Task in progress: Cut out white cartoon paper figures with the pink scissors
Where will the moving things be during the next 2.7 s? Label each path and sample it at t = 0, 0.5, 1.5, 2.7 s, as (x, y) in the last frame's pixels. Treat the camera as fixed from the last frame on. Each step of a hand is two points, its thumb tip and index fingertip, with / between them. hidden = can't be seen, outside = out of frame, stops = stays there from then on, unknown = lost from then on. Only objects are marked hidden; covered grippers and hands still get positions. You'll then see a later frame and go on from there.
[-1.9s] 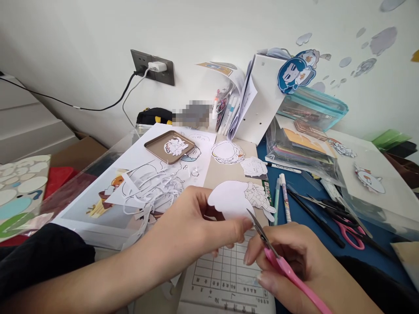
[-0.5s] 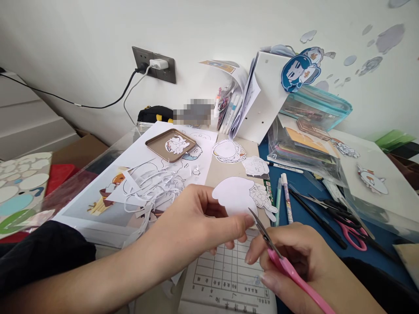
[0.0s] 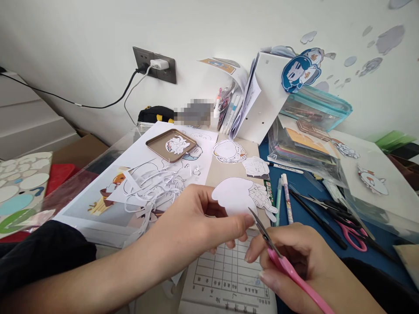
plain white paper cutout: (234, 195) (235, 196) (233, 204) (231, 208)
left hand: (253, 222)/(245, 242) (255, 220)/(250, 245) (255, 228)/(249, 258) (260, 228)/(252, 262)
right hand: (263, 278)/(250, 267) (263, 284)/(252, 263) (264, 286)/(253, 257) (263, 279)/(245, 257)

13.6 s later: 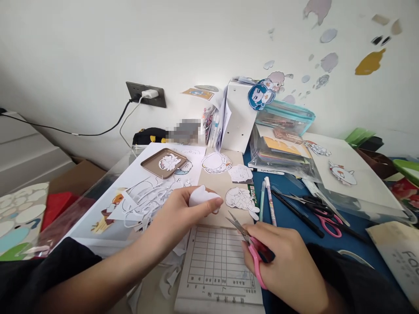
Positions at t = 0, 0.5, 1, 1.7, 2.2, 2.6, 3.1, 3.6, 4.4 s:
pink scissors: (250, 245) (223, 232) (190, 182) (231, 188) (229, 193) (270, 178) (250, 184) (243, 189) (251, 181)
plain white paper cutout: (203, 196) (175, 168) (153, 155) (174, 167) (200, 190) (244, 169) (225, 179) (225, 192) (239, 174)
left hand: (224, 198)/(217, 211) (196, 165)/(194, 174) (170, 151)/(176, 148) (191, 164)/(196, 163) (215, 193)/(218, 186) (208, 180)/(211, 179) (213, 182)/(214, 182) (220, 191)/(221, 193) (215, 184)/(215, 185)
right hand: (252, 243)/(243, 246) (223, 225)/(222, 226) (195, 184)/(193, 179) (221, 179)/(224, 174) (208, 190)/(206, 184) (251, 168)/(247, 164) (231, 177)/(229, 172) (227, 186)/(224, 182) (239, 182)/(238, 177)

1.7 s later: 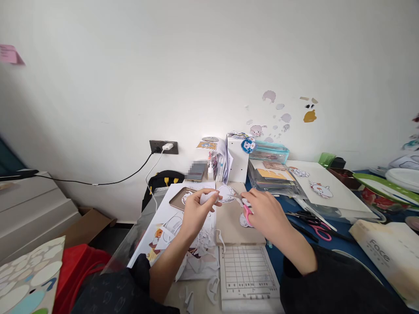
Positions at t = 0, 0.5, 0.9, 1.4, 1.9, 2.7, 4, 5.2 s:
pink scissors: (245, 209) (245, 213) (271, 200) (259, 206) (255, 211) (261, 204) (239, 234) (239, 234)
plain white paper cutout: (208, 198) (226, 212) (250, 194) (239, 203) (241, 213) (248, 199) hidden (250, 217)
left hand: (219, 195)/(220, 194) (236, 213)/(236, 208) (230, 204)/(230, 204) (232, 206)/(232, 206) (238, 212)/(238, 215) (235, 207)/(234, 208) (226, 210)/(223, 206) (252, 238)/(253, 226)
right hand: (238, 203)/(239, 199) (232, 210)/(229, 207) (255, 193)/(252, 190) (244, 201)/(240, 198) (242, 208)/(239, 206) (249, 204)/(248, 201) (257, 211)/(255, 211) (255, 216)/(255, 216)

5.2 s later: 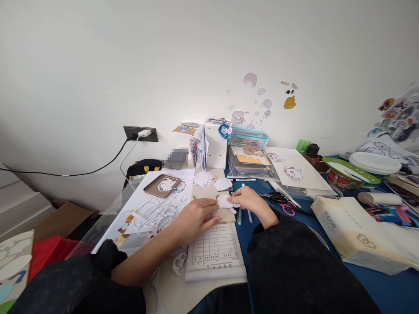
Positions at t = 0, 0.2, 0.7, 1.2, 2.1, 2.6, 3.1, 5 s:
plain white paper cutout: (225, 201) (225, 201) (226, 203) (224, 199) (220, 199) (217, 200) (218, 199) (237, 177)
outlined cartoon paper figure with legs: (227, 204) (227, 204) (227, 204) (226, 203) (221, 202) (219, 202) (220, 203) (241, 180)
small white hair-shaped paper cutout: (223, 184) (223, 184) (223, 184) (223, 184) (223, 184) (223, 184) (223, 184) (238, 175)
left hand: (220, 219)/(223, 208) (221, 220)/(223, 208) (222, 221)/(224, 208) (221, 219)/(223, 208) (210, 198)/(209, 195) (210, 200)/(209, 198) (207, 201)/(207, 197) (235, 207)/(235, 195)

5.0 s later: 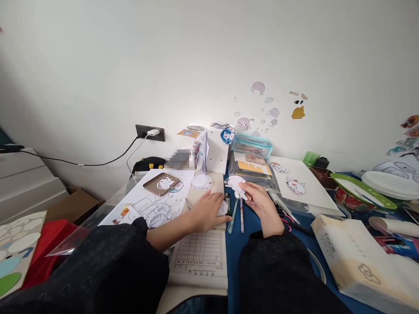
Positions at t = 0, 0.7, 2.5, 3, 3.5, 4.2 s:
plain white paper cutout: (235, 183) (227, 190) hidden hidden (286, 171) (286, 171)
outlined cartoon paper figure with legs: (237, 187) (229, 193) hidden hidden (286, 173) (286, 173)
small white hair-shaped paper cutout: (234, 181) (226, 189) hidden hidden hidden hidden
left hand: (229, 214)/(230, 201) (223, 218)/(223, 208) (205, 197)/(205, 195) (205, 198)/(204, 196) (206, 199)/(206, 196) (208, 208)/(209, 201)
right hand: (238, 183)/(237, 181) (229, 189)/(229, 188) unknown

